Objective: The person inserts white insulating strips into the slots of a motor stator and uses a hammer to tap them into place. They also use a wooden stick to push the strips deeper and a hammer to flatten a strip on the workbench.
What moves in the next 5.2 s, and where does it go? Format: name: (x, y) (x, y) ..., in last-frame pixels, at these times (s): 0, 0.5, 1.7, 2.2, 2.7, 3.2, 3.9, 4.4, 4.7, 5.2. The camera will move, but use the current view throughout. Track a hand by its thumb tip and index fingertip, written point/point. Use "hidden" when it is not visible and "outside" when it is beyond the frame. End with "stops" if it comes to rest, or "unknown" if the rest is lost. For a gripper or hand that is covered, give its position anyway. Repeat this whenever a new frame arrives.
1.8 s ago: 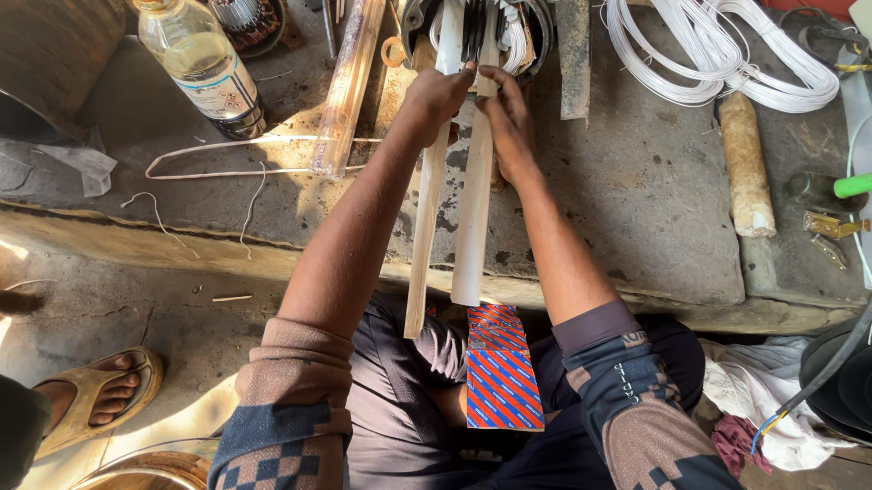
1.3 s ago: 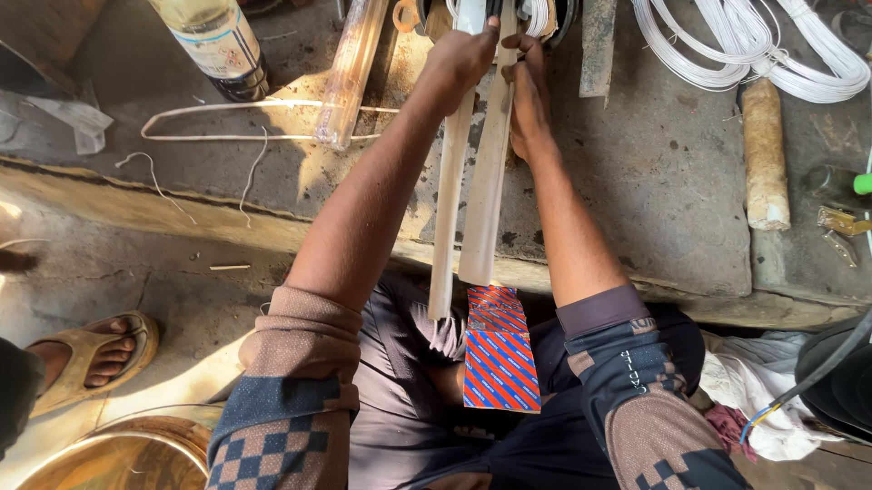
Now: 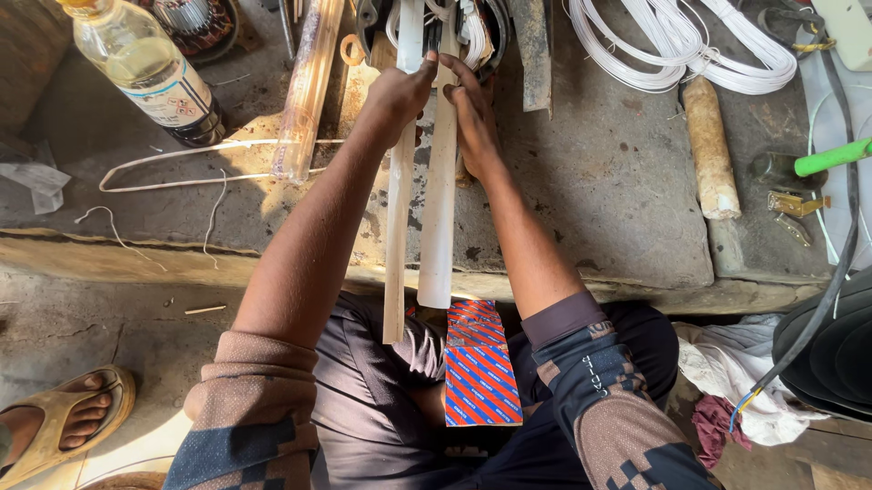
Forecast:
white insulating strip: (402, 170) (403, 178) (396, 185) (396, 185) (396, 185) (381, 185) (401, 209) (388, 226) outside outside
white insulating strip: (441, 163) (441, 171) (417, 178) stops
left hand: (435, 53)/(421, 108) (438, 59)/(418, 113) outside outside outside (411, 19)/outside (410, 89)/(417, 118) (384, 226)/(403, 253) outside outside
right hand: (457, 85)/(444, 54) (454, 83)/(451, 52) (427, 61)/(437, 58) (406, 17)/(416, 14) (410, 48)/(410, 26) (412, 59)/(407, 28) (403, 55)/(400, 26) (394, 51)/(392, 24) (397, 39)/(391, 8) (391, 53)/(398, 28)

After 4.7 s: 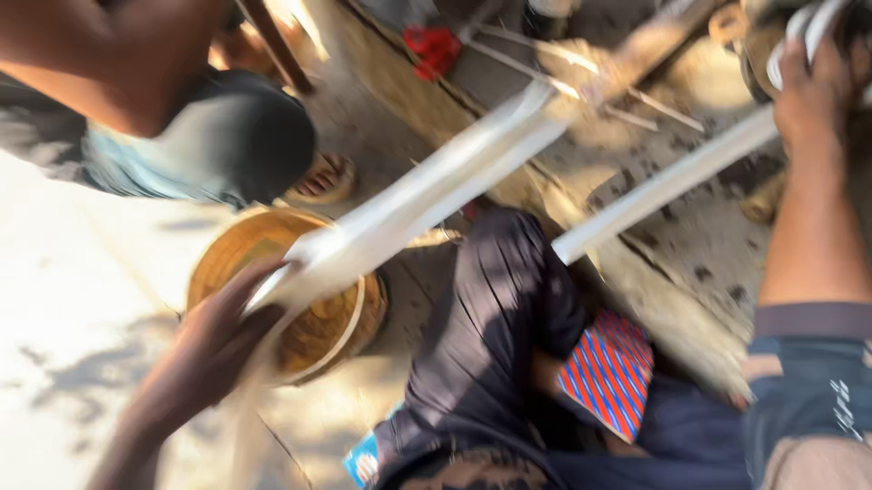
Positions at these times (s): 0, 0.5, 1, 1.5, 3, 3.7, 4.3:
white insulating strip: (327, 259) (303, 286) (280, 311) hidden hidden hidden hidden
white wire stator coil: (797, 38) (801, 53) (811, 56) hidden hidden hidden hidden
left hand: (284, 314)/(288, 267) (217, 412)/(201, 369) unknown
right hand: (805, 41)/(834, 6) (787, 51)/(817, 31) (789, 73)/(841, 44) (792, 183)/(824, 178) (778, 194)/(794, 191) (765, 199)/(791, 193) (766, 199)/(787, 196)

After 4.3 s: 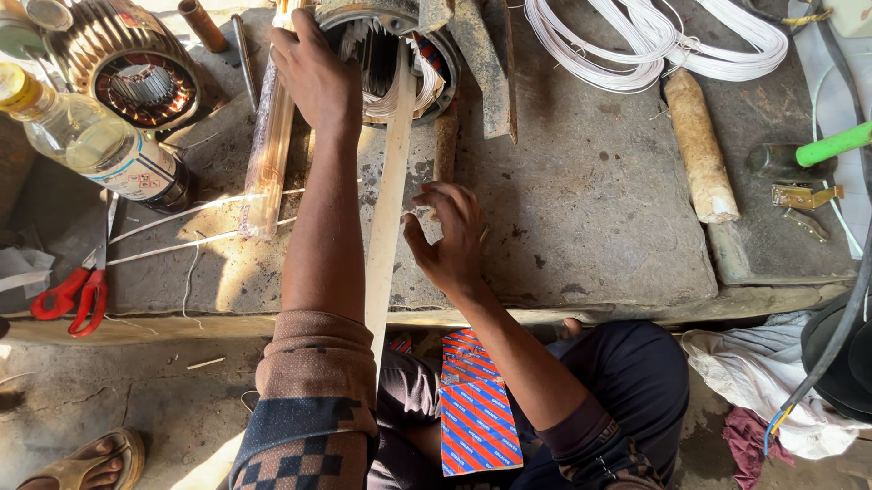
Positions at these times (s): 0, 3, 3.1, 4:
right hand: (408, 216)/(416, 202) (417, 233)/(424, 222) (416, 228)/(424, 215) (424, 218)/(429, 210)

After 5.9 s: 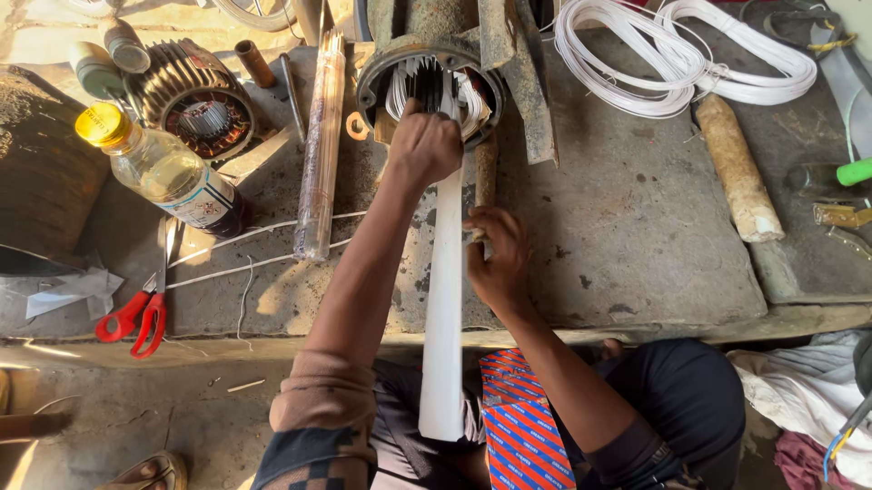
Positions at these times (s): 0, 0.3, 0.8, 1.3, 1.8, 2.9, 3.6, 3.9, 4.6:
white insulating strip: (446, 265) (446, 265) (456, 265) (450, 274) (457, 276) outside outside outside outside
left hand: (439, 135)/(442, 155) (443, 133)/(442, 139) (441, 129)/(445, 130) (490, 123)/(445, 85) (502, 122)/(459, 82) (461, 104)/(440, 81) (454, 115)/(436, 89) (463, 122)/(449, 93) (449, 143)/(446, 119)
right hand: (481, 240)/(471, 225) (474, 226)/(470, 214) (449, 239)/(438, 226) (445, 242)/(447, 213) (448, 267)/(456, 239) outside outside outside (539, 377)/(525, 374)

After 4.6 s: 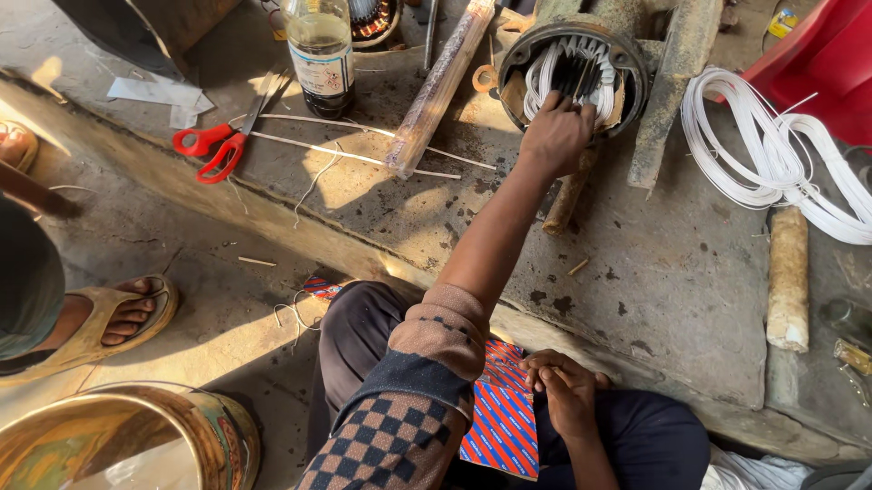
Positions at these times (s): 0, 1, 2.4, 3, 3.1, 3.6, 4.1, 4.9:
short white tie wire: hidden hidden hidden (795, 316) (703, 310) (679, 321) stops
white wire stator coil: (538, 79) (542, 81) (545, 82) (545, 82) (545, 82) (545, 82) (559, 88) (583, 72)
left hand: (565, 138)/(575, 117) (615, 173)/(593, 122) (495, 201)/(486, 197) (495, 202)/(486, 193) (494, 198)/(482, 183) (547, 55)/(516, 20) (578, 32)/(572, 6) (553, 89)/(572, 10)
right hand: (545, 372)/(531, 364) (517, 363)/(507, 360) (550, 129)/(543, 135) (811, 209)/(822, 203) (808, 245)/(823, 234) (581, 131)/(589, 121) (563, 103)/(569, 114) (589, 90)/(604, 92)

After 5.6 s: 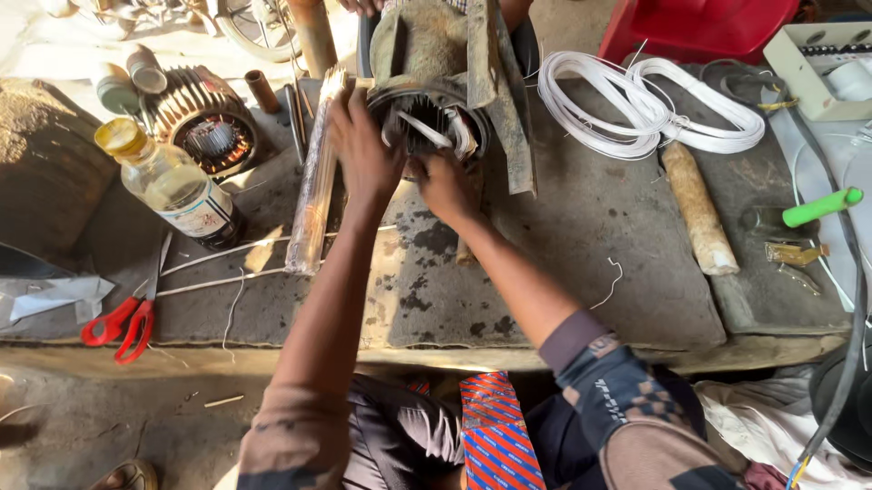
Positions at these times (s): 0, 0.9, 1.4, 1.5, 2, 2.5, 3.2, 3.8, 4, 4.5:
white wire stator coil: (420, 129) (409, 151) (419, 139) (417, 146) (419, 135) (411, 144) (412, 142) (412, 143) (402, 136) (418, 130)
left hand: (395, 132)/(364, 92) (395, 183)/(399, 175) (397, 171)/(393, 168) (392, 171)/(396, 166) (392, 174)/(395, 162) (388, 162)/(338, 124) (383, 139)/(349, 127) (391, 139)/(342, 118) (384, 147)/(327, 123) (381, 173)/(410, 144)
right hand: (414, 167)/(419, 165) (407, 194)/(417, 191) (408, 181)/(416, 182) (407, 177)/(414, 178) (413, 174)/(412, 175) (406, 188)/(409, 175) (415, 176)/(414, 168) (412, 180)/(409, 166) (407, 178)/(409, 163) (414, 173)/(435, 171)

